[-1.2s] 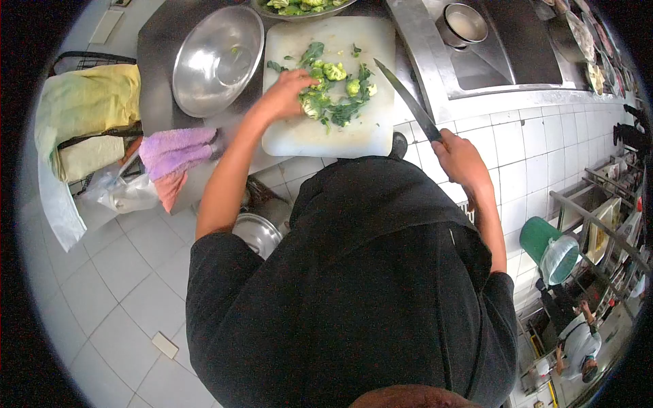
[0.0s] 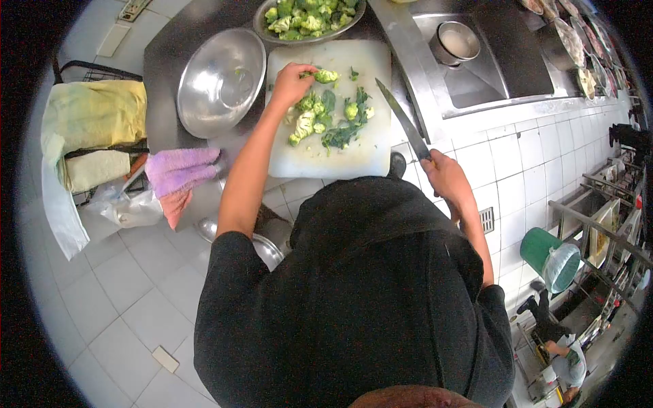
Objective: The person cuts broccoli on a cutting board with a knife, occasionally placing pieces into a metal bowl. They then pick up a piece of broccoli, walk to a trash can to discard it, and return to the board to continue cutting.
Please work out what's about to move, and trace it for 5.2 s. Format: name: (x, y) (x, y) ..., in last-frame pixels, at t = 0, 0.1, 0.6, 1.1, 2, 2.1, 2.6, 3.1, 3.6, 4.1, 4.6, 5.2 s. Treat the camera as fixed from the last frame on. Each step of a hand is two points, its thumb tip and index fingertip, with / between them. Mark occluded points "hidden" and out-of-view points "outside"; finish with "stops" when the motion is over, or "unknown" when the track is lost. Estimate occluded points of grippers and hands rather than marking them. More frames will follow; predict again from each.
large kitchen knife: (406, 123) (405, 123) (405, 121) (403, 121) (398, 123) (401, 124) (400, 126) (379, 128) (393, 125) (393, 123) (391, 125) (396, 127)
broccoli floret with stem: (324, 75) (319, 58) hidden hidden hidden hidden hidden hidden hidden hidden hidden hidden
small broccoli floret: (318, 107) (318, 107) (318, 107) (318, 107) (313, 97) (317, 90) (316, 78) (300, 44) hidden hidden hidden hidden
leafy broccoli sprig: (329, 100) (329, 100) (329, 100) (329, 100) (333, 87) (333, 85) (339, 89) (339, 89) (339, 94) (337, 94) hidden hidden
left hand: (311, 77)/(314, 69) (305, 66)/(307, 58) (353, 120)/(360, 102) (321, 27)/(309, 10) (315, 105)/(316, 94) (312, 98)/(313, 87) (313, 84)/(313, 74) (299, 52)/(296, 41) (318, 99)/(320, 86) (328, 99)/(333, 82) (306, 16)/outside (331, 30)/(330, 12)
right hand: (425, 162)/(430, 165) (425, 161)/(431, 163) (425, 159)/(430, 163) (421, 158)/(428, 162) (420, 161)/(426, 165) (422, 162)/(428, 166) (421, 164)/(427, 166) (402, 155)/(405, 156) (413, 161)/(419, 161) (413, 159)/(420, 160) (412, 161)/(418, 166) (417, 163)/(422, 166)

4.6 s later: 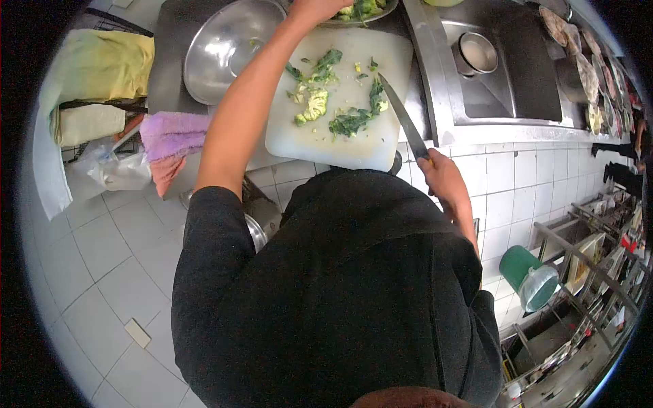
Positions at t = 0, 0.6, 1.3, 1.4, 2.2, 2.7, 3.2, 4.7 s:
large kitchen knife: (406, 121) (409, 124) (409, 126) (408, 124) (389, 127) (372, 142) (347, 144) (349, 141)
large pale broccoli chunk: (314, 105) (314, 105) (314, 105) (314, 105) (314, 105) (311, 101) (317, 103) (328, 101)
left hand: outside (362, 16)/outside (333, 80)/(337, 59) (312, 105)/(311, 86) (317, 59)/(312, 47) (311, 108)/(303, 91) (319, 112)/(317, 98) (324, 111)/(329, 98)
right hand: (421, 161)/(426, 167) (424, 163)/(428, 168) (423, 163)/(426, 169) (422, 161)/(424, 167) (402, 168)/(408, 174) (383, 186)/(391, 193) (367, 189)/(377, 193) (371, 177)/(374, 177)

